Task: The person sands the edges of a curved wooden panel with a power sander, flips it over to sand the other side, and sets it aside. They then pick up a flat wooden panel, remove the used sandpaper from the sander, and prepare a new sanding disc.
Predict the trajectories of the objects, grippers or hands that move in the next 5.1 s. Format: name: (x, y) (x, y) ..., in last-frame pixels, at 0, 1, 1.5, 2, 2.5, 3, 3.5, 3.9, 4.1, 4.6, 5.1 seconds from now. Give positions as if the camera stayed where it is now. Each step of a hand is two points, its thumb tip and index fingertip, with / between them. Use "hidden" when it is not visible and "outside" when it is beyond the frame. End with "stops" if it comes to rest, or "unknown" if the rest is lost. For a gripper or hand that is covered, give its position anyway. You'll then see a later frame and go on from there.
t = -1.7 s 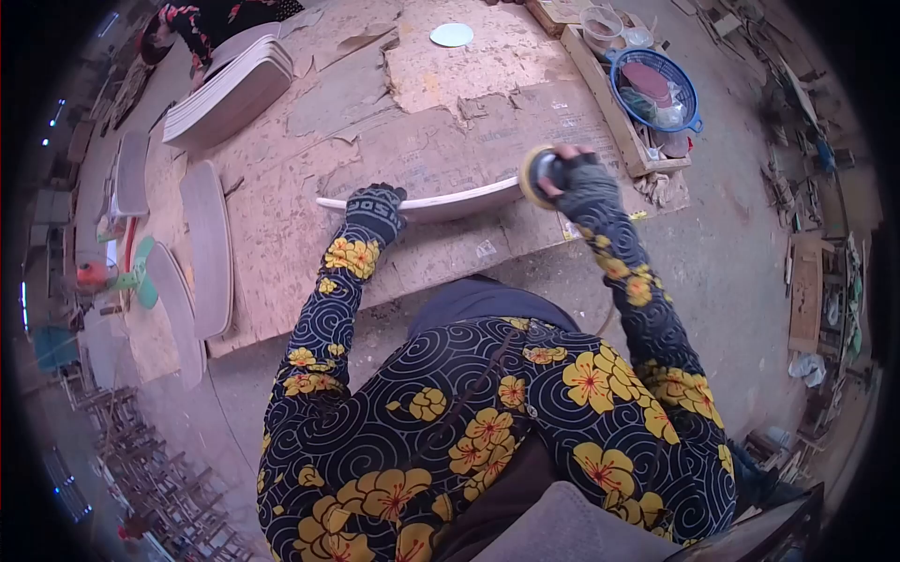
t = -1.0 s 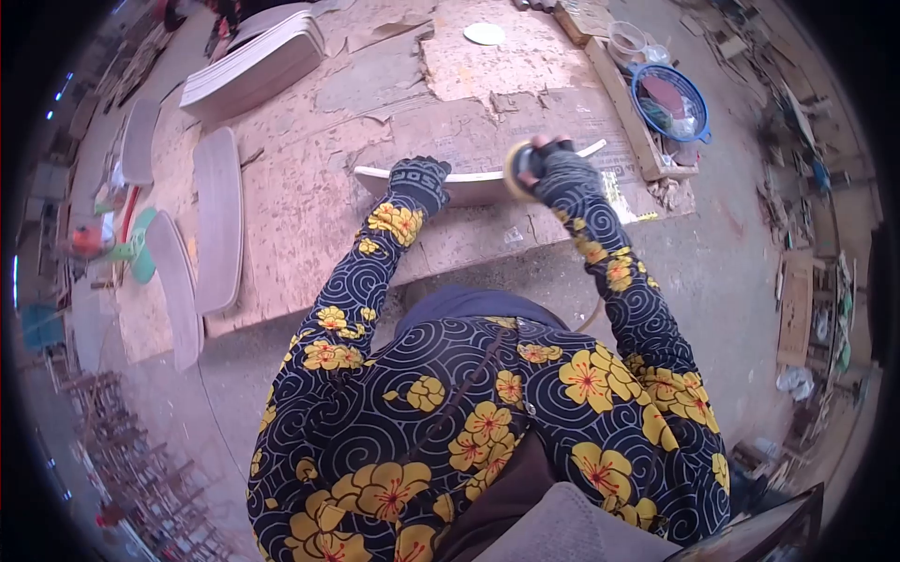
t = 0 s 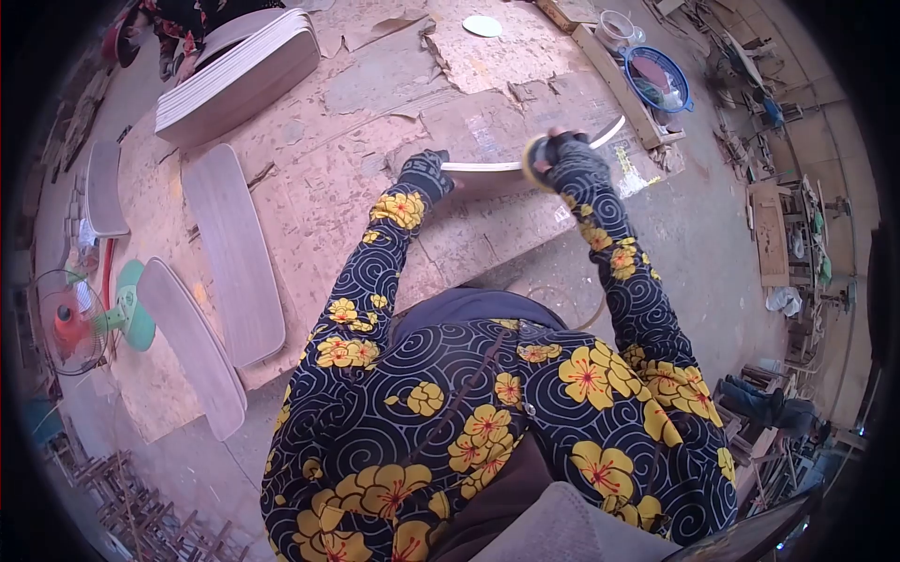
curved wooden panel: (517, 174) (516, 173) (497, 177) (516, 174) (537, 166) (524, 170) (545, 167) (543, 166) (531, 179) (540, 177) (549, 176)
power sander with yellow pad: (541, 160) (548, 164) (524, 154) (548, 154) (523, 159) (564, 149) (601, 127) (621, 128) (607, 150) (613, 150) (623, 145)
left hand: (464, 188)/(442, 162) (461, 188)/(442, 157) (461, 185)/(444, 165) (461, 185)/(443, 162) (469, 181)/(466, 162) (498, 178)/(494, 163) (511, 178)/(498, 161) (508, 185)/(492, 167) (485, 191)/(477, 174) (550, 186)/(537, 163) (551, 182)/(540, 160)
right hand: (542, 169)/(554, 136) (549, 170)/(559, 140) (521, 156)/(531, 125) (547, 161)/(562, 129) (530, 171)/(535, 136) (567, 159)/(573, 132) (602, 126)/(605, 115) (619, 132)/(623, 112) (610, 158)/(606, 136) (617, 159)/(612, 131) (624, 139)/(625, 128)

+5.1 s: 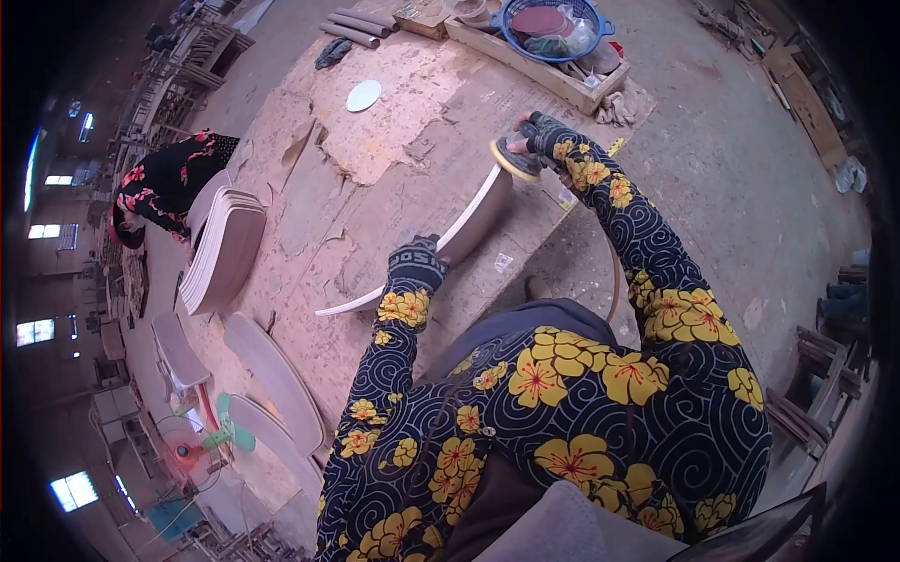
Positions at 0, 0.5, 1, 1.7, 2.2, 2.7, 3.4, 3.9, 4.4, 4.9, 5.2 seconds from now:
curved wooden panel: (444, 250) (440, 254) (438, 250) (438, 252) (439, 250) (439, 251) (435, 260) (462, 274) (454, 264) (453, 269) (450, 262)
power sander with yellow pad: (520, 155) (516, 152) (514, 158) (496, 168) (514, 154) (495, 180) (540, 173) (615, 269) (567, 276) (544, 270) (546, 262)
left hand: (446, 258)/(432, 237) (446, 260)/(431, 240) (445, 259)/(430, 240) (445, 261)/(429, 240) (445, 261)/(428, 240) (446, 263)/(430, 244) (443, 269)/(428, 250) (477, 286)/(480, 264) (486, 280)/(491, 259) (481, 284)/(483, 263) (479, 277)/(480, 258)
right hand: (514, 151)/(517, 130) (509, 152)/(510, 124) (511, 161)/(512, 130) (497, 176)/(479, 143) (506, 150)/(499, 131) (502, 199)/(495, 165) (536, 168)/(535, 145) (613, 280)/(630, 256) (566, 281)/(582, 260) (550, 264)/(559, 257) (549, 257)/(558, 246)

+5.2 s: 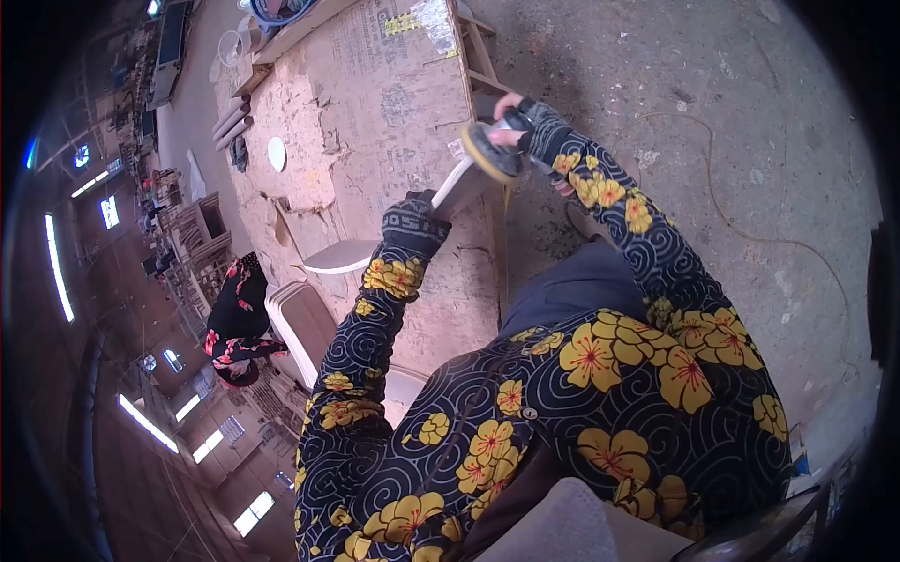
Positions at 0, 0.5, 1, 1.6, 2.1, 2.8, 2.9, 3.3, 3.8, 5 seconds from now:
power sander with yellow pad: (495, 148) (491, 149) (488, 153) (498, 150) (497, 146) (509, 146) (505, 145) (506, 144) (460, 156) (478, 143)
right hand: (491, 141)/(496, 120) (484, 143)/(489, 120) (477, 146)/(477, 121) (492, 143)/(496, 122) (496, 137)/(503, 120) (500, 131)/(509, 117) (497, 132)/(506, 117) (499, 131)/(508, 116) (459, 144)/(459, 112) (459, 141)/(459, 108)

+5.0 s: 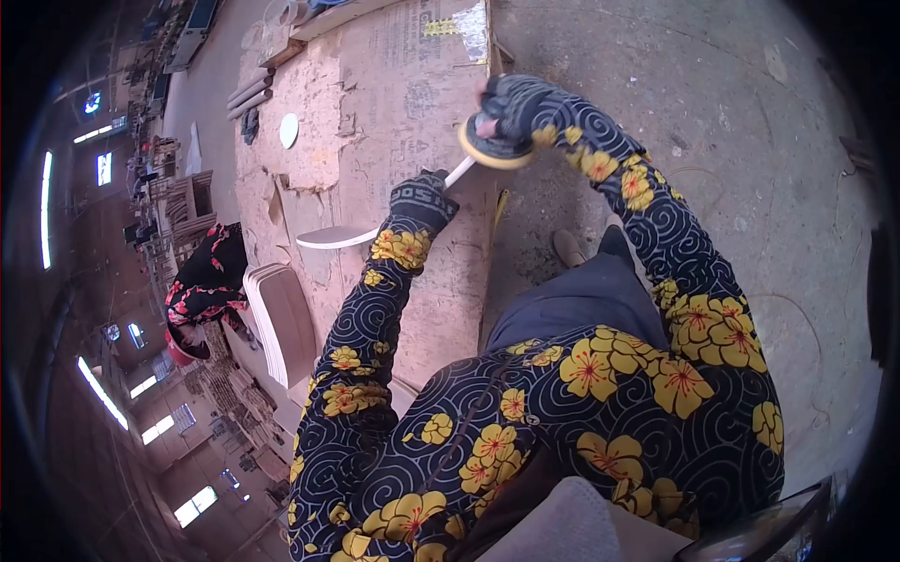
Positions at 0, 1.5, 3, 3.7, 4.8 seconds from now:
curved wooden panel: (411, 214) (413, 209) (291, 191) (400, 218) (392, 237)
power sander with yellow pad: (496, 138) (538, 167) (620, 110) (550, 177) (368, 283)
left hand: (456, 206)/(443, 178) (452, 203)/(437, 179) (349, 169)/(326, 157) (384, 280)/(372, 284) (401, 322)/(392, 318)
right hand: (480, 132)/(484, 104) (527, 160)/(536, 141) (616, 114)/(639, 91) (551, 185)/(553, 144) (366, 289)/(348, 261)

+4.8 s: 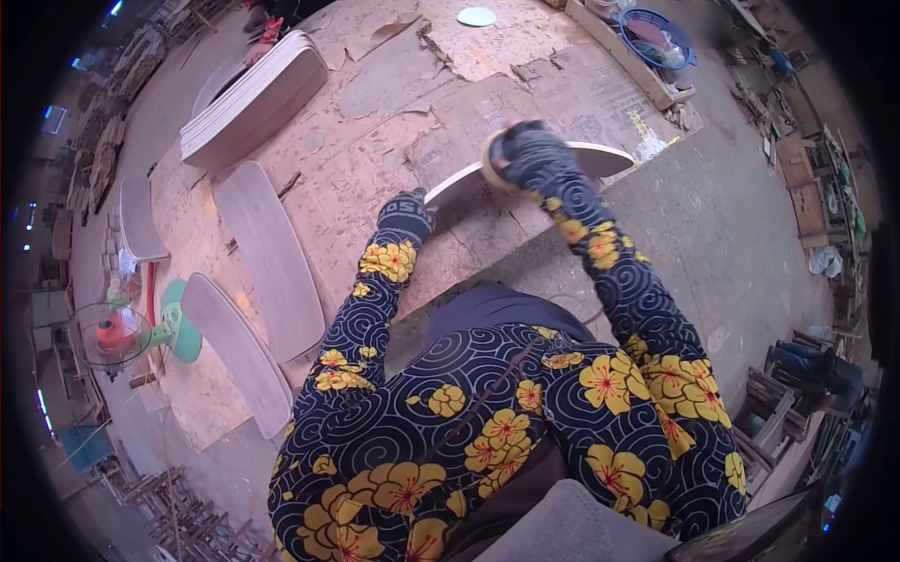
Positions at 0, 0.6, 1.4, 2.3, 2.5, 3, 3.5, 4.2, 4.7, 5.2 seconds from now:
curved wooden panel: (523, 157) (507, 162) (525, 159) (500, 163) (502, 163) (504, 162) (508, 161) (503, 165) (508, 164) (512, 163)
power sander with yellow pad: (505, 157) (517, 149) (458, 171) (580, 140) (574, 139) (593, 142) (474, 164) (473, 164) (551, 143) (606, 148)
right hand: (504, 159)/(511, 130) (519, 134)/(527, 123) (450, 166)/(454, 142) (573, 131)/(591, 115) (566, 131)/(582, 119) (593, 125)/(605, 123) (471, 171)/(477, 135) (475, 161)/(489, 149) (552, 145)/(554, 132) (602, 133)/(615, 131)

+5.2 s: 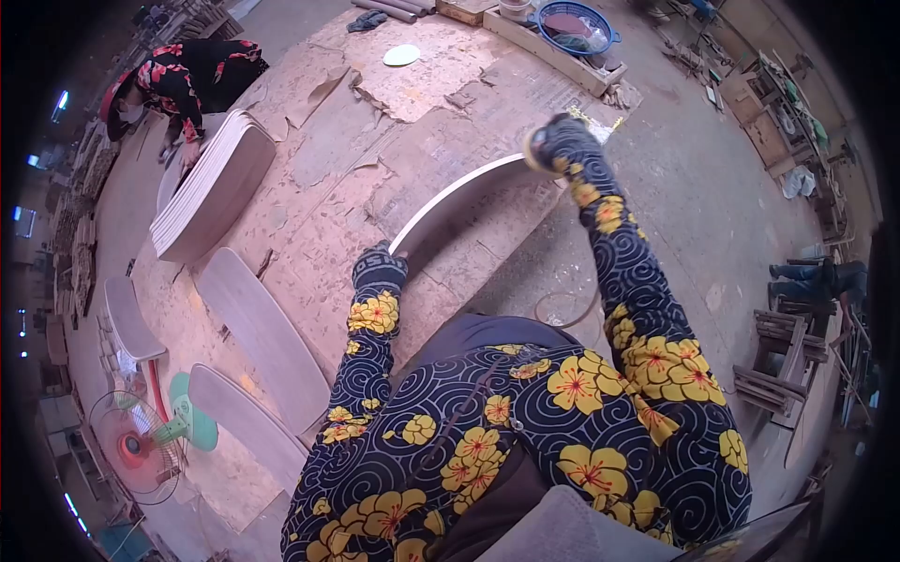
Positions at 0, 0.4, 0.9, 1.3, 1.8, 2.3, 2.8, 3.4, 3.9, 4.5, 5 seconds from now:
curved wooden panel: (467, 188) (470, 177) (471, 185) (474, 172) (491, 166) (486, 167) (507, 187) stops
power sander with yellow pad: (546, 149) (443, 196) (560, 148) (531, 148) (573, 141) (591, 179) (599, 191) (591, 214) (600, 208) (601, 201) (606, 194)
left hand: (403, 253)/(383, 244) (403, 253)/(384, 246) (403, 254)/(383, 243) (473, 188)/(458, 169) (506, 175)/(492, 160) (496, 177)/(488, 160) (521, 204)/(518, 186) (515, 199)/(515, 185) (516, 202)/(515, 184) (515, 198)/(513, 180) (523, 197)/(517, 181)
right hand: (538, 137)/(549, 131) (444, 185)/(448, 172) (558, 143)/(564, 135) (535, 148)/(531, 132) (574, 140)/(575, 128) (593, 170)/(596, 161) (598, 196)/(603, 171) (596, 207)/(596, 201) (605, 206)/(606, 194) (603, 201)/(612, 193) (604, 199)/(615, 182)

